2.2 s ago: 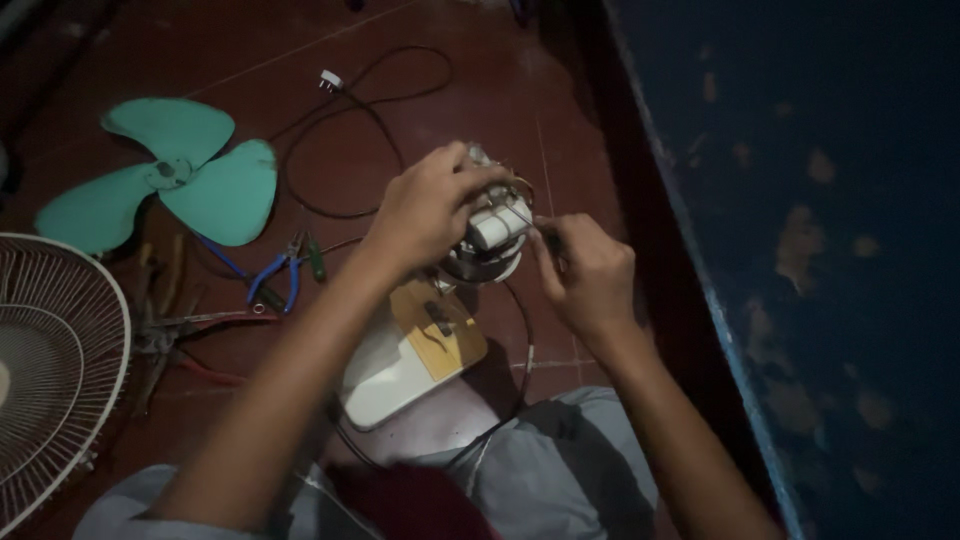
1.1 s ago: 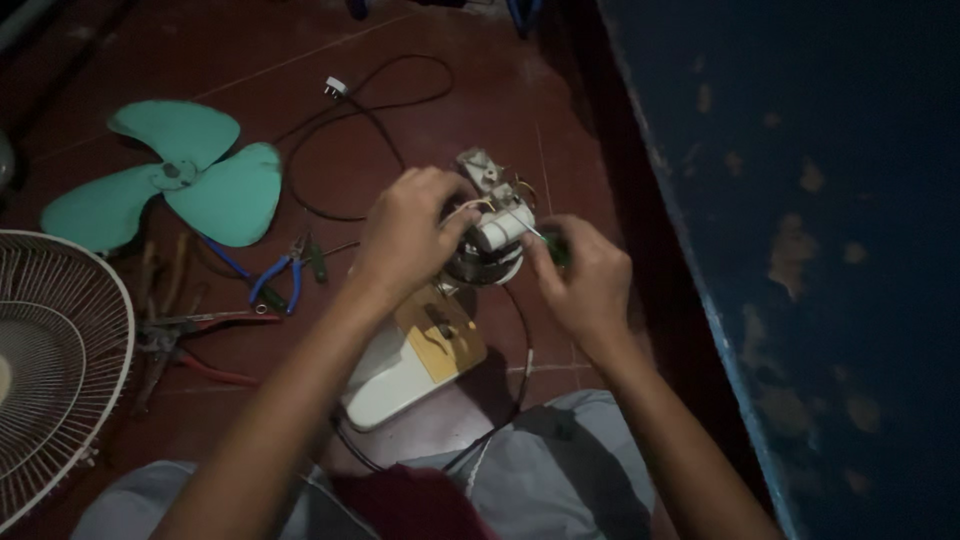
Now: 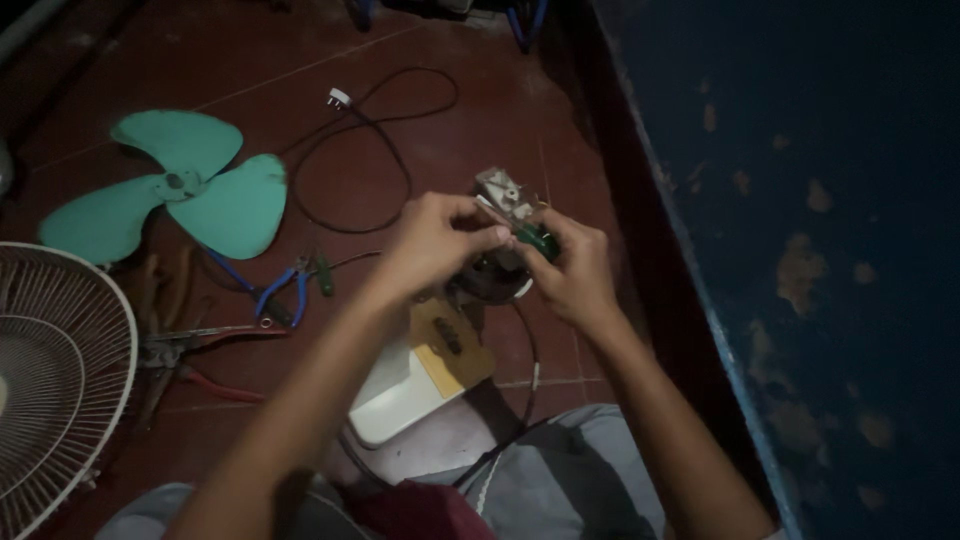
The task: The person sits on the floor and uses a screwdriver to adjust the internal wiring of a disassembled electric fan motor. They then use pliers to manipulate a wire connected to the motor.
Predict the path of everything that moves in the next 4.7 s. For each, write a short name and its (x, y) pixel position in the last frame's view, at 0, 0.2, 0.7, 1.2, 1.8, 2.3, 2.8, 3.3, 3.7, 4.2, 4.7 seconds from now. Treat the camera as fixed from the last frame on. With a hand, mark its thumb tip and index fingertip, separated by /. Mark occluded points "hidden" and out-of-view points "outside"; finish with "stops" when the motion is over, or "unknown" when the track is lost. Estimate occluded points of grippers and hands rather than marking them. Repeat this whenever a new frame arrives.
green-handled screwdriver: (525, 233) (527, 233) (528, 221) (525, 216) (524, 216) (522, 217) (515, 217) (538, 216) (608, 253) (560, 323) (550, 315)
left hand: (504, 235)/(498, 229) (500, 233)/(501, 226) (485, 193)/(478, 199) (489, 218)/(490, 209) (486, 215)/(484, 204) (483, 208)/(482, 195) (485, 211)/(481, 194) (468, 188)/(479, 176) (447, 187)/(457, 195) (303, 243)/(325, 236) (290, 267)/(315, 297)
right hand: (512, 242)/(521, 225) (506, 246)/(511, 233) (492, 220)/(503, 232) (508, 220)/(500, 230) (503, 217)/(495, 236) (494, 217)/(493, 227) (499, 218)/(492, 220) (525, 210)/(513, 209) (590, 232)/(586, 232) (550, 324)/(559, 315) (547, 321)/(552, 311)

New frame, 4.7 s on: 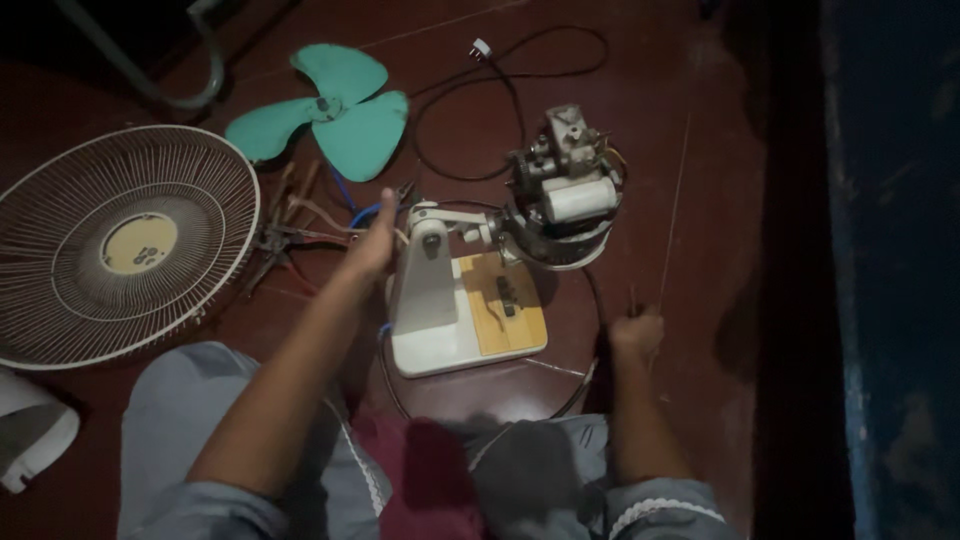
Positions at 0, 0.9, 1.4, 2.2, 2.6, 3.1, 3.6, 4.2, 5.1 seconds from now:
table fan body with exposed motor and white-yellow base: (562, 213) (561, 205) (567, 204) (600, 256) (612, 267) (620, 271) (612, 261) (606, 254) (559, 134)
left hand: (388, 187)/(407, 224) (475, 207)/(445, 183) (477, 203)/(453, 183) (510, 207)/(493, 175) (502, 229)/(500, 180) (505, 236)/(505, 182) (519, 168)/(525, 190) (500, 153)/(520, 158) (521, 211)/(519, 208)
right hand: (628, 317)/(638, 310) (620, 218)/(578, 182) (604, 194)/(570, 170) (631, 261)/(600, 243) (633, 265)/(602, 250) (641, 280)/(612, 264) (621, 265)/(594, 243) (626, 251)/(601, 231) (645, 117)/(612, 112)

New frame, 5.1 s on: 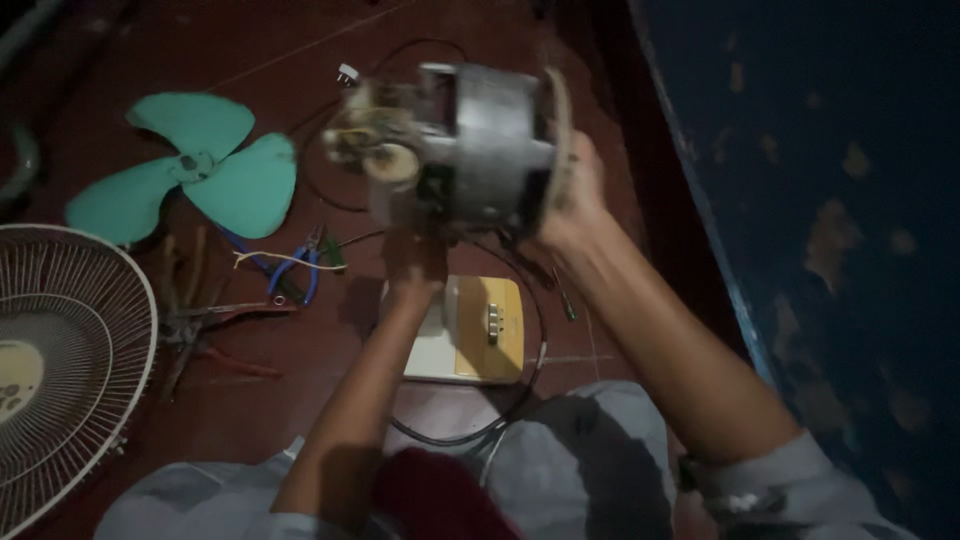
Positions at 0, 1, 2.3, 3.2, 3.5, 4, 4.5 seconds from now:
table fan body with exposed motor and white-yellow base: (473, 158) (457, 163) (392, 137) (381, 131) (394, 133) (378, 151) (377, 165)
left hand: (443, 232)/(439, 228) (460, 243)/(479, 223) (412, 221)/(393, 192) (398, 195)/(361, 176) (402, 195)/(361, 179) (350, 182)/(352, 169) (370, 219)/(355, 168)
right hand: (551, 130)/(517, 128) (545, 137)/(516, 131) (493, 34)/(452, 65) (329, 236)/(321, 107) (370, 222)/(348, 107) (338, 262)/(330, 146) (384, 289)/(358, 180)

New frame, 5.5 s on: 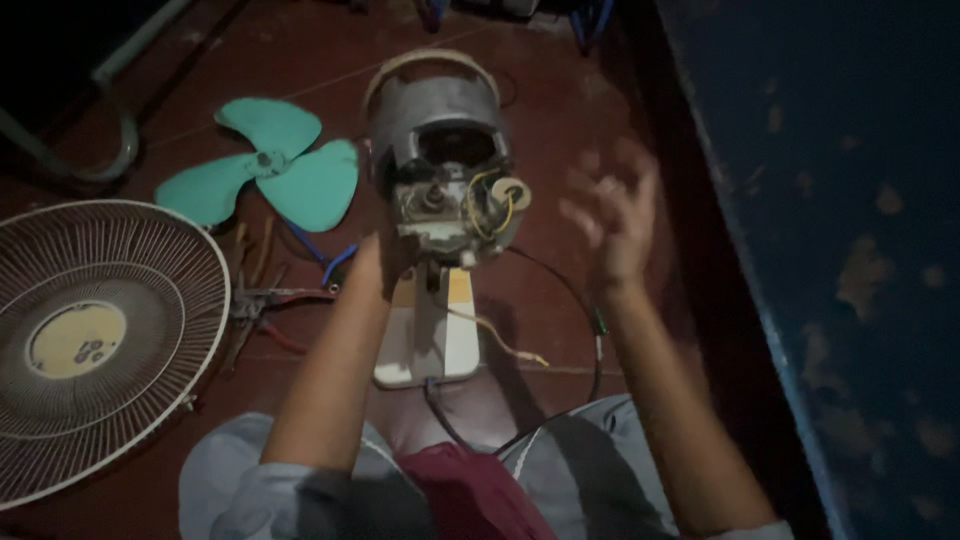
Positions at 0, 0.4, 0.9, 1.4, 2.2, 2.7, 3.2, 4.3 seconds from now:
table fan body with exposed motor and white-yellow base: (439, 177) (436, 159) (449, 131) (481, 123) (492, 114) (504, 113) (507, 112) (466, 116)
silver offset ring wrench: (288, 293) (288, 293) (288, 293) (288, 293) (288, 293) (288, 293) (269, 290) (479, 291)
left hand: (374, 158)/(422, 146) (401, 145)/(452, 153) (370, 155)/(440, 156) (388, 142)/(444, 142) (414, 143)/(461, 143) (427, 148)/(473, 152) (425, 147)/(467, 148) (380, 146)/(449, 137)
right hand: (583, 208)/(598, 166) (403, 283)/(421, 268) (450, 268)/(443, 233) (475, 266)/(501, 238) (357, 302)/(363, 297) (304, 302)/(302, 292) (283, 301)/(291, 288) (449, 295)/(460, 280)

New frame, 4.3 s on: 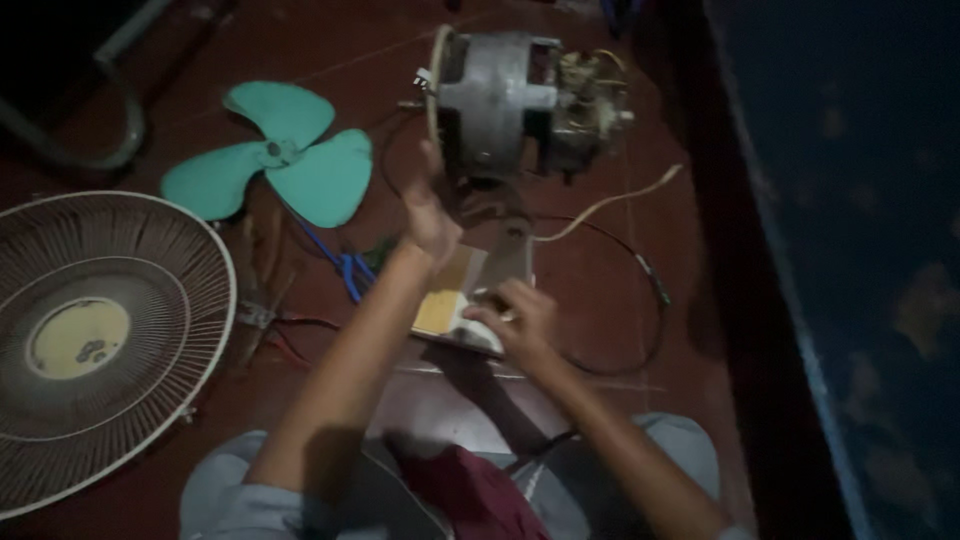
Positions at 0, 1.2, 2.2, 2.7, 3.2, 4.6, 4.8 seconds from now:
table fan body with exposed motor and white-yellow base: (498, 123) (497, 125) (479, 124) (558, 120) (567, 120) (519, 113) (515, 112)
silver offset ring wrench: (507, 314) (592, 280) (546, 276) (513, 271) (510, 266) (509, 278) (470, 279)
left hand: (405, 155)/(477, 144) (421, 148)/(488, 160) (406, 158)/(478, 159) (481, 140)/(472, 104) (528, 153)/(479, 48) (461, 125)/(473, 115) (455, 135)/(463, 116)
right hand: (473, 315)/(484, 298) (526, 256)/(535, 253) (525, 247)/(520, 246) (506, 248)/(504, 261) (499, 244)/(507, 270) (502, 262)/(498, 267) (479, 263)/(456, 278)

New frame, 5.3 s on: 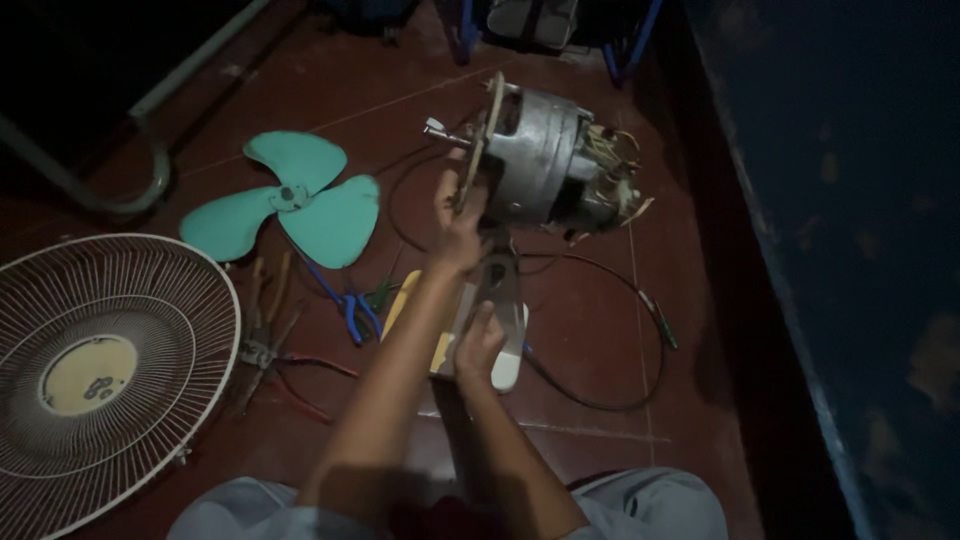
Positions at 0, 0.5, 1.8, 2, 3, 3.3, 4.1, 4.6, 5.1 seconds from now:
table fan body with exposed motor and white-yellow base: (533, 168) (519, 166) (521, 160) (510, 159) (510, 163) (521, 167) (512, 159) (492, 157) (498, 163)
silver offset ring wrench: (480, 322) (492, 323) (589, 317) (586, 314) (500, 318) (503, 317) (582, 324) (591, 311) (502, 319)
left hand: (478, 189)/(476, 158) (462, 180)/(476, 164) (466, 182)/(475, 160) (460, 180)/(487, 177) (476, 210)/(470, 185) (475, 207)/(478, 182) (462, 191)/(485, 181) (446, 189)/(481, 179) (447, 191)/(482, 188)
right hand: (487, 305)/(466, 326) (495, 306)/(475, 315) (538, 296)/(560, 307) (535, 293)/(560, 305) (508, 309)/(486, 316) (515, 308)/(491, 310) (536, 300)/(558, 319) (542, 294)/(560, 307) (509, 304)/(488, 305)

